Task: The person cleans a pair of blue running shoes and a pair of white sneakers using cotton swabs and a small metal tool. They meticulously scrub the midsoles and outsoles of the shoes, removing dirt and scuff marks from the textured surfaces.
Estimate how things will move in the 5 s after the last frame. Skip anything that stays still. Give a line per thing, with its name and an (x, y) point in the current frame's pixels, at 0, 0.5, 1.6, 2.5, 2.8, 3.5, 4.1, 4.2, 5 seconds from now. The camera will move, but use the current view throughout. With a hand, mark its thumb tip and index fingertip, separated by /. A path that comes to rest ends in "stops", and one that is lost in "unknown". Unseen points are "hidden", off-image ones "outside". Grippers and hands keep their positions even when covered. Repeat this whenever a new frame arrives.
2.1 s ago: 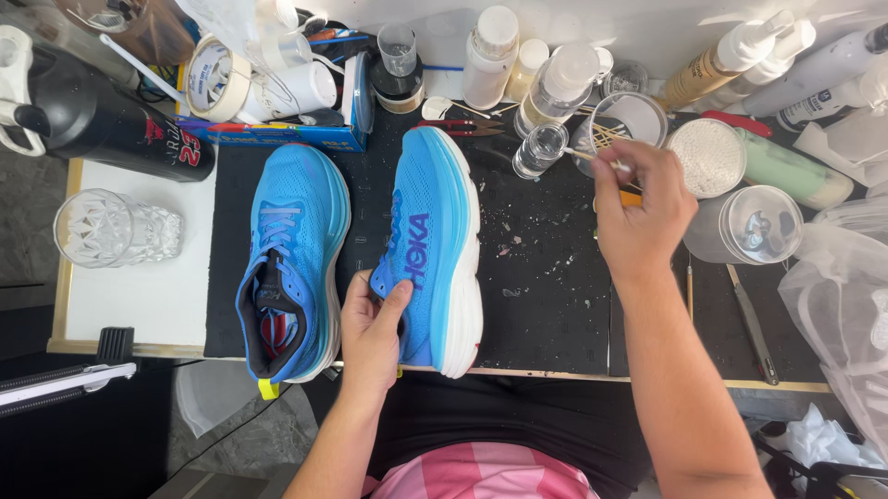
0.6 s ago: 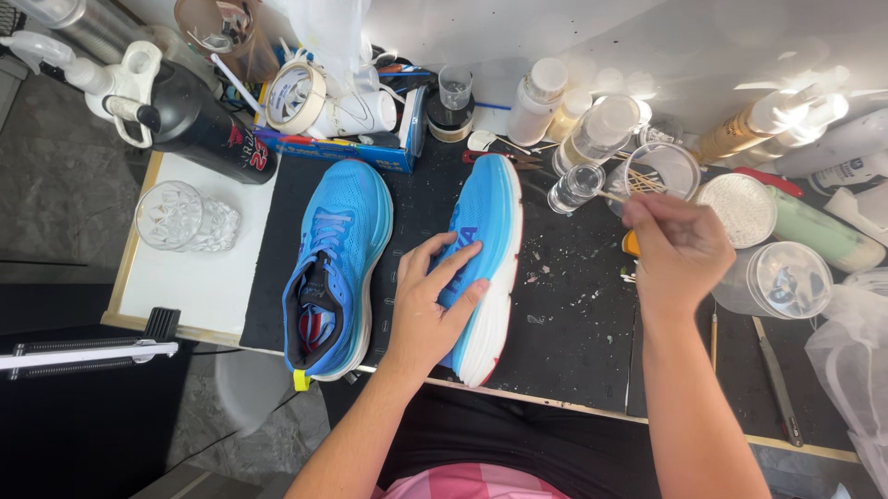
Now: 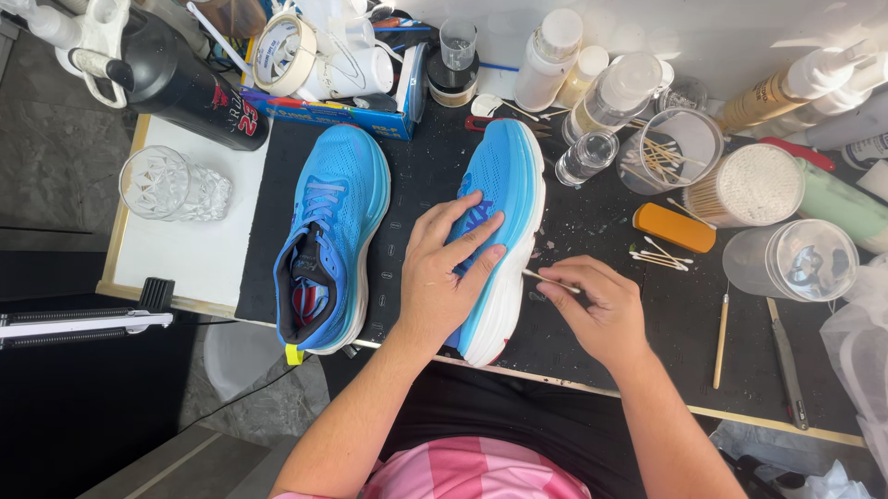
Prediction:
cotton swab: (551, 280) (549, 283) (550, 284) (605, 150) (603, 147) (568, 264) (544, 290) (546, 281) (548, 291)
right hand: (545, 288)/(547, 274) (534, 285)/(537, 280) (532, 284)/(538, 280) (606, 147)/(608, 150) (611, 148)/(613, 152) (569, 266)/(562, 257) (531, 285)/(532, 277) (530, 283)/(532, 276) (526, 287)/(532, 286)

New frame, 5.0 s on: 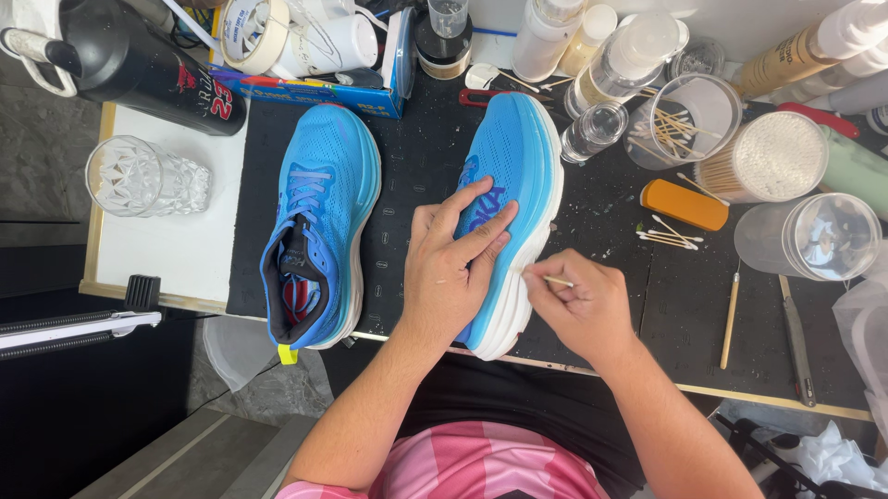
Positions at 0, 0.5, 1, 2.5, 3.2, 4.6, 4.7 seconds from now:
cotton swab: (552, 279) (550, 283) (556, 273) (547, 292) (549, 293) (601, 283) (601, 283)
metal utility knife with red end: (798, 342) (798, 342) (798, 342) (798, 342) (798, 342) (791, 328) (780, 324)
right hand: (529, 275)/(535, 274) (529, 279)/(536, 280) (533, 272)/(541, 274) (524, 284)/(542, 295) (527, 285)/(541, 295) (779, 346)/(796, 348) (770, 348)/(788, 345)

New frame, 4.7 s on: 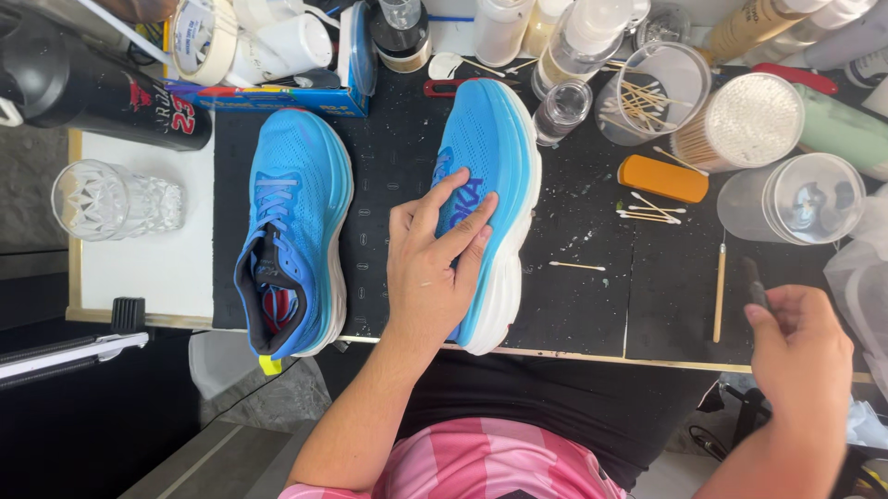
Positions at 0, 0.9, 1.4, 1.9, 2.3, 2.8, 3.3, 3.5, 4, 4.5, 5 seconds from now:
metal utility knife with red end: (758, 291) (537, 268) (605, 227) (616, 214) (595, 218) (590, 215) (549, 265) (542, 258) (535, 266) stops
right hand: (754, 314)/(772, 309) (533, 263)/(533, 256) (595, 235)/(607, 206) (607, 229)/(600, 204) (578, 235)/(575, 202) (576, 233)/(572, 199) (551, 273)/(542, 255) (535, 268)/(536, 248) (531, 271)/(536, 255) (528, 272)/(535, 259) (530, 266)/(537, 252)

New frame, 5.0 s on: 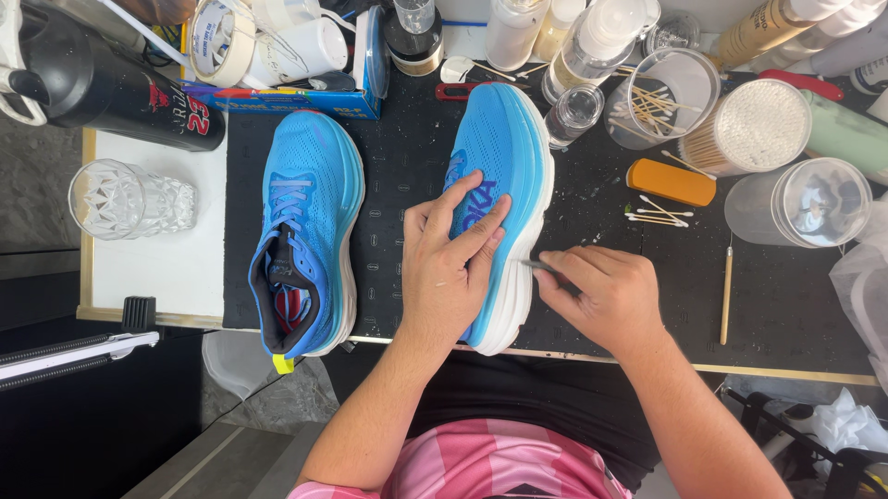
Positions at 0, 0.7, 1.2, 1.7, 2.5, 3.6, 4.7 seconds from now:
blue running shoe: (499, 215) (498, 216) (496, 222) (491, 222) (474, 215) (433, 212) (447, 231)
blue running shoe: (308, 234) (308, 234) (308, 234) (308, 234) (308, 234) (307, 223) (345, 207)
metal utility knife with red end: (552, 272) (550, 266) (549, 269) (596, 244) (648, 256) (674, 269) (674, 269)
left hand: (501, 238)/(515, 205) (500, 237)/(512, 206) (505, 235)/(514, 203) (500, 238)/(511, 204) (475, 255)/(512, 241) (344, 291)/(321, 300) (401, 283)/(339, 285)
right hand: (540, 271)/(547, 258) (542, 267)/(550, 254) (538, 272)/(545, 257) (587, 254)/(590, 232) (652, 268)/(654, 246) (562, 268)/(571, 249) (437, 329)/(476, 236)

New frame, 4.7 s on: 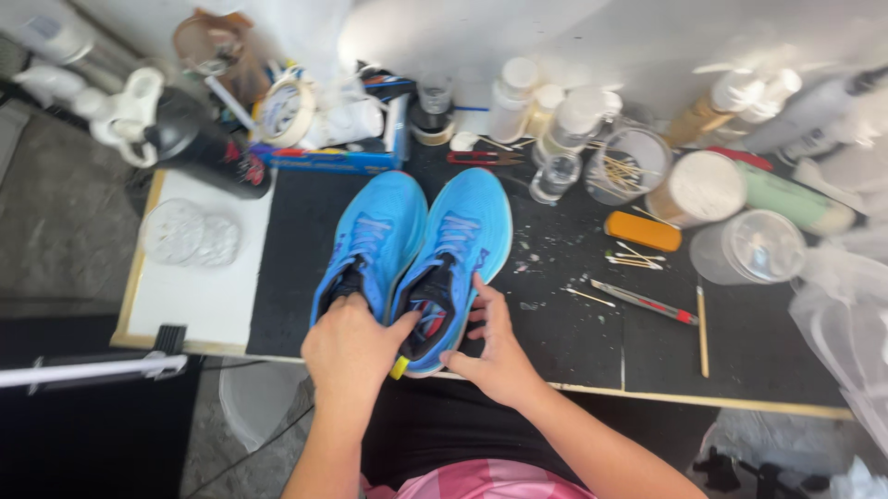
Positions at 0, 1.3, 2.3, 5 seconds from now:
blue running shoe: (454, 270) outside outside outside
blue running shoe: (370, 252) outside outside outside
left hand: (415, 314)/(362, 317) outside outside outside
right hand: (445, 359)/(478, 277) (674, 365)/(674, 364) outside (657, 307)/(666, 298)

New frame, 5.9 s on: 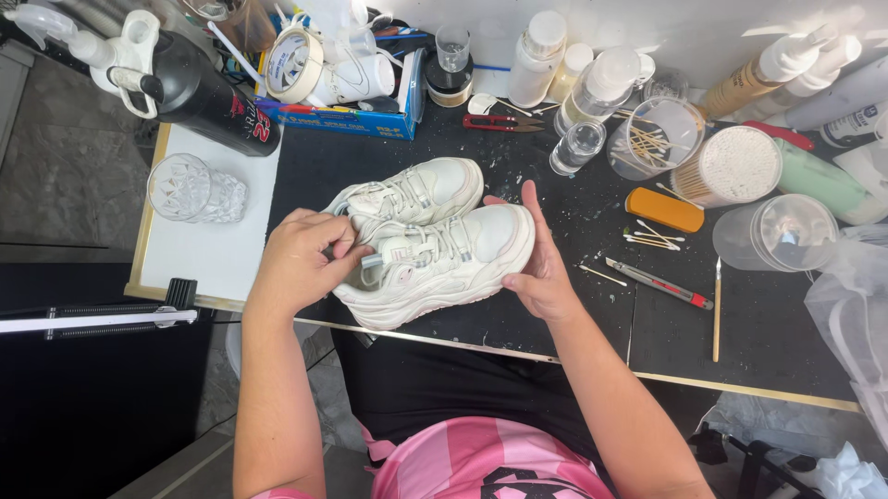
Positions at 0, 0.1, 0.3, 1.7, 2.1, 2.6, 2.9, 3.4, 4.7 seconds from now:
white sneaker: (441, 263) (439, 268) (441, 274) (485, 276) (479, 289) (469, 275) (479, 263) (485, 261) (479, 257)
white sneaker: (409, 198) (409, 205) (404, 219) (358, 210) stops
cotton swab: hidden hidden hidden hidden hidden hidden hidden (648, 235) (581, 140)
left hand: (369, 251)/(330, 254) (356, 239)/(329, 246) (338, 246)/(331, 244) (498, 333)/(486, 234) (489, 330)/(483, 238) (484, 307)/(484, 221) (505, 278)/(497, 210) (507, 276)/(499, 208) (499, 265)/(496, 207)
right hand: (502, 281)/(524, 184) (503, 280)/(524, 186) (509, 276)/(523, 189) (550, 296)/(538, 220) (538, 293)/(530, 234) (635, 245)/(637, 238) (687, 182)/(690, 177) (653, 242)/(657, 231) (594, 142)/(585, 126)

